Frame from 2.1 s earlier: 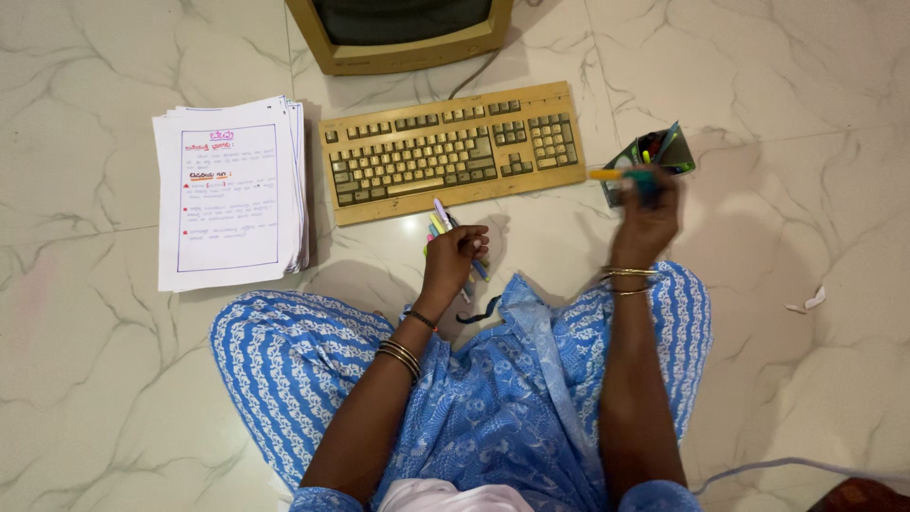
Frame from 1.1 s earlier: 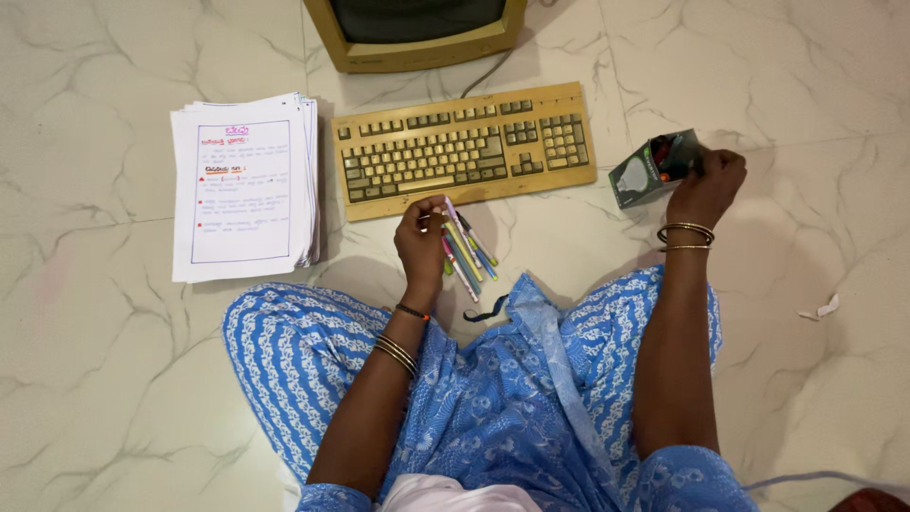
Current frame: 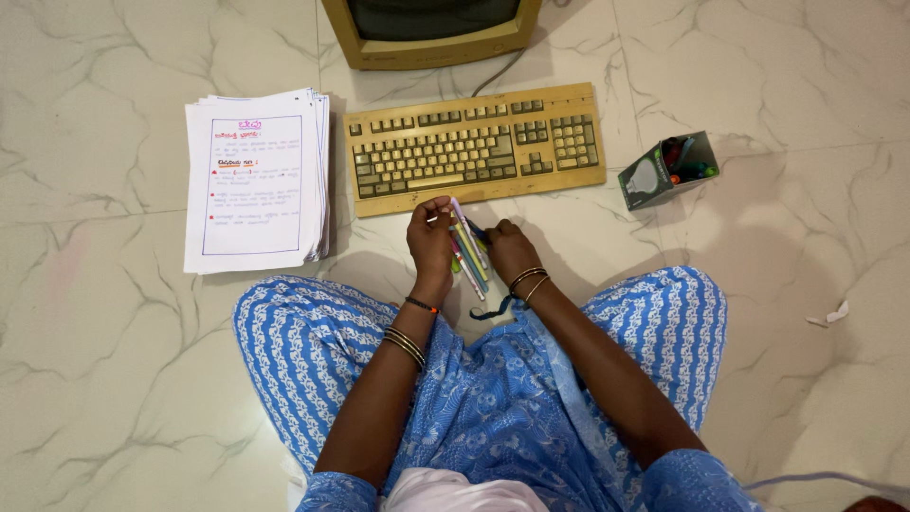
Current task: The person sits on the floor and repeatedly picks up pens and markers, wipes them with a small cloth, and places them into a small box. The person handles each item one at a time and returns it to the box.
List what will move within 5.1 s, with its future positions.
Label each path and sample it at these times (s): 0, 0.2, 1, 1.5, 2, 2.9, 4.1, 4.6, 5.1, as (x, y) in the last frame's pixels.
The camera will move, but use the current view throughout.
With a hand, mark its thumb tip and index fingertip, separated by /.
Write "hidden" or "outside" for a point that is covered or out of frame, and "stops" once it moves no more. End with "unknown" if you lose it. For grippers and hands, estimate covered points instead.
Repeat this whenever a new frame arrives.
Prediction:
small dark blue cloth: (483, 236) (482, 236) (515, 257) (504, 251) (505, 251) (497, 261) (508, 253) stops
white pen with black cap: (481, 236) (480, 235) (497, 244) (505, 251) (503, 246) (494, 238) (506, 242) stops
left hand: (447, 208)/(448, 202) (455, 212)/(457, 206) (497, 228)/(494, 228) (500, 237)/(501, 229) (501, 233)/(497, 228) (498, 221)/(491, 214) (508, 228)/(509, 223) stops
right hand: (492, 244)/(486, 237) (494, 245)/(494, 239) (507, 258)/(513, 247) (504, 252)/(506, 236) (502, 248)/(495, 241) (491, 259)/(494, 258) (499, 253)/(505, 246) stops

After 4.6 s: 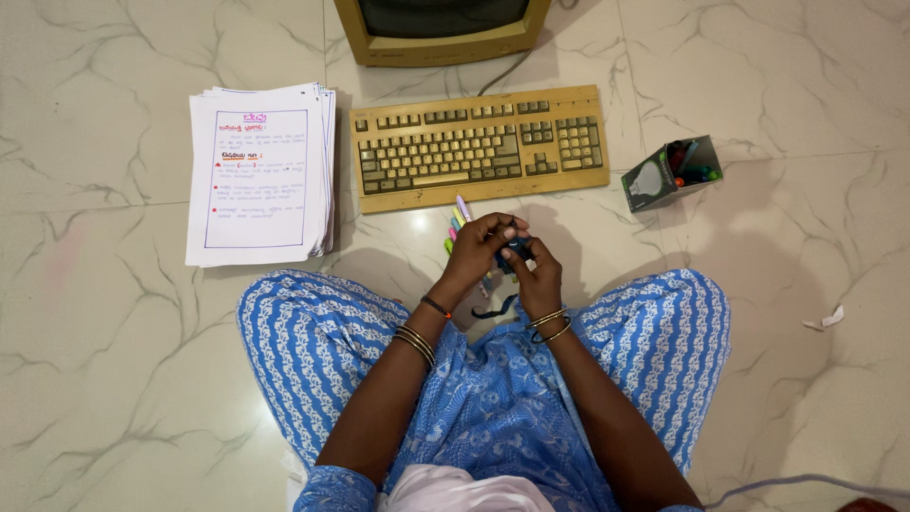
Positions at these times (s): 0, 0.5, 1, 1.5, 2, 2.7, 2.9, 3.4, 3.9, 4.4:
small dark blue cloth: (515, 253) (515, 253) (511, 253) (511, 255) (569, 226) (657, 205) (658, 205) (638, 206) (662, 195) (669, 202)
white pen with black cap: (513, 243) (514, 243) (511, 239) (496, 233) (582, 182) (677, 175) (679, 173) (678, 171) (684, 166) hidden
left hand: (512, 230)/(521, 225) (514, 232)/(519, 223) (508, 223)/(495, 221) (470, 199)/(466, 207) (475, 201)/(481, 205) (482, 204)/(488, 210) (481, 203)/(489, 210) (477, 205)/(488, 208) (477, 207)/(488, 208) (470, 205)/(480, 207)
right hand: (504, 250)/(512, 248) (506, 250)/(510, 246) (499, 253)/(506, 247) (501, 251)/(508, 250) (580, 215)/(570, 218) (687, 195)/(670, 190) (686, 193)/(674, 184) (633, 203)/(654, 177) (653, 203)/(680, 167) (663, 205)/(702, 175)

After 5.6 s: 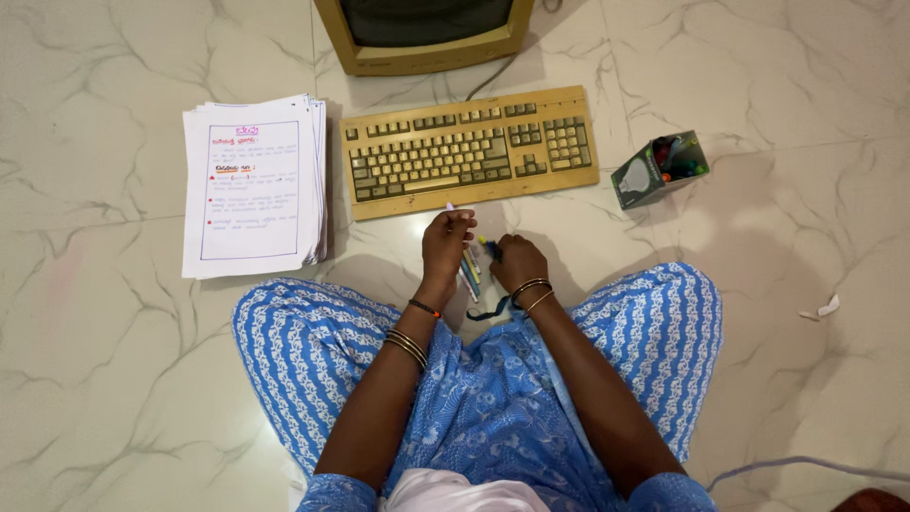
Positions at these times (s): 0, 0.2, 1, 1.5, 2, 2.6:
blue pen with yellow cap: (492, 249) (497, 242) (492, 238) (494, 242) (484, 231) (480, 229)
left hand: (466, 218)/(472, 216) (475, 228)/(472, 217) (483, 223)/(485, 218) (486, 226)/(481, 221) (479, 218)/(470, 212) (477, 215)/(470, 209)
right hand: (497, 264)/(502, 252) (493, 254)/(501, 239) (496, 242)/(494, 233) (488, 248)/(492, 241) stops

